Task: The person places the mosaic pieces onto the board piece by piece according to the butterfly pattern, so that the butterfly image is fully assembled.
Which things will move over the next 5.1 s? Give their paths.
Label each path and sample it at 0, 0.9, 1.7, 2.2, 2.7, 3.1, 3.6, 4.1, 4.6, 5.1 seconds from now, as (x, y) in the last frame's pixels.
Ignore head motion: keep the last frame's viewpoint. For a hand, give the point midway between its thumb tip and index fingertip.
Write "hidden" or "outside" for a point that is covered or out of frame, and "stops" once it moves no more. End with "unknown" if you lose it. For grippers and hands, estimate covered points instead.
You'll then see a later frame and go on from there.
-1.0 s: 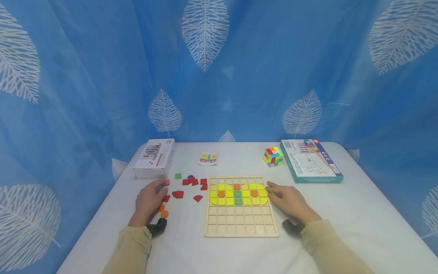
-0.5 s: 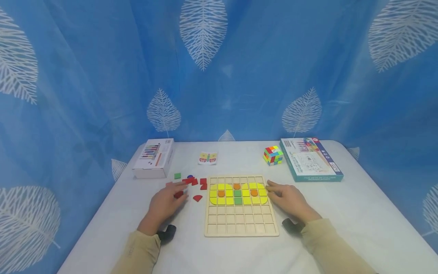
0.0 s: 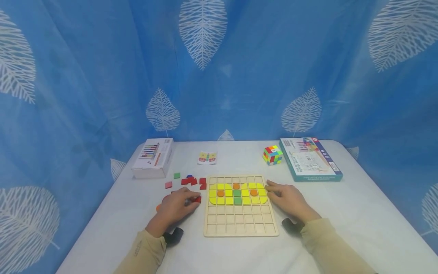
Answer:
red quarter-circle mosaic piece: (198, 199) (200, 200) (212, 211) stops
red square mosaic piece: (168, 185) (168, 185) (168, 185) (168, 185) (166, 186) (168, 187) (172, 186) (176, 184) (213, 197) (221, 208)
left hand: (200, 202) (203, 202) (215, 216) (216, 214) (176, 183) (172, 189) (172, 187) (177, 185) (212, 195) (224, 206)

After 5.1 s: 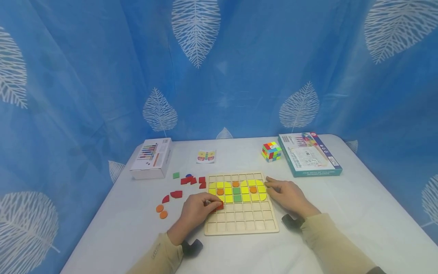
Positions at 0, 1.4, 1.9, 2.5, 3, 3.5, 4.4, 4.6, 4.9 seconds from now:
red square mosaic piece: (179, 194) (180, 194) (187, 192) (190, 192) (211, 198) (226, 205) (230, 207) stops
left hand: (223, 205) (179, 195) (187, 194) (190, 192) (211, 195) (227, 203) (232, 208) stops

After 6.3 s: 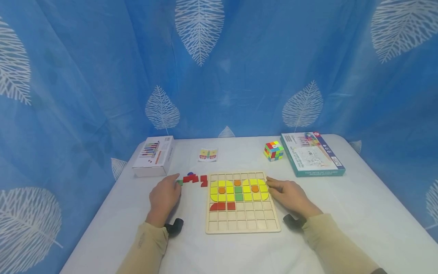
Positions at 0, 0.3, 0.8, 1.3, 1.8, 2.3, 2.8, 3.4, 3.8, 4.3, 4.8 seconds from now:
green square mosaic piece: (179, 181) (181, 185) (183, 184) (186, 186) (191, 188) (214, 195) (238, 203) stops
left hand: (179, 182) (180, 185) (183, 186) (186, 187) (193, 187) (215, 191) (240, 200) (244, 205) (243, 207) (217, 185) (185, 181)

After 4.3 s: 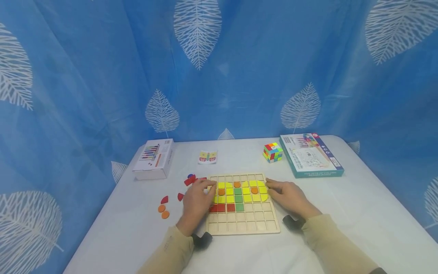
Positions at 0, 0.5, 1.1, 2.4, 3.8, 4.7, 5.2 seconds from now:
red square mosaic piece: (188, 182) (188, 182) (189, 182) (221, 190) (250, 208) stops
left hand: (217, 186) (185, 183) (188, 184) (219, 189) (252, 208) (207, 178) (204, 184)

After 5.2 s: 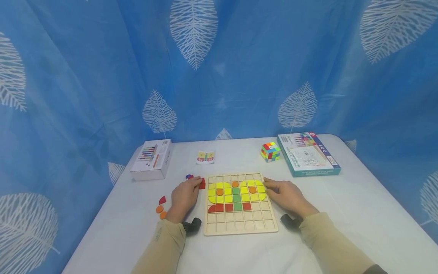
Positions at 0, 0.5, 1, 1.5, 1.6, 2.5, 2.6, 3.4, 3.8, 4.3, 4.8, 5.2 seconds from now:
red square mosaic piece: (203, 180) (200, 181) (201, 183) (221, 184) (232, 190) (256, 206) stops
left hand: (202, 184) (200, 186) (200, 183) (221, 184) (232, 189) (259, 206) (259, 207) (201, 184) (199, 187) (198, 188) (206, 190) (204, 190)

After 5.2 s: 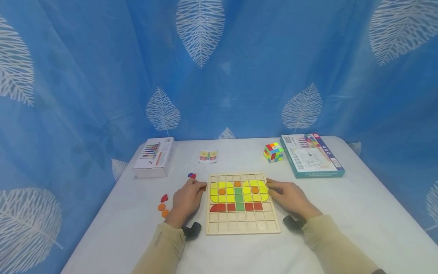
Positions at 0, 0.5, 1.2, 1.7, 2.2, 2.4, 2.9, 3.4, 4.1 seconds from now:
red quarter-circle mosaic piece: (204, 188) (202, 188) (201, 187) (209, 185) (233, 197) (247, 202) (266, 204) (271, 206) (271, 208)
left hand: (206, 189) (204, 190) (204, 190) (212, 187) (236, 198) (249, 204) (271, 208) (274, 209) (273, 211)

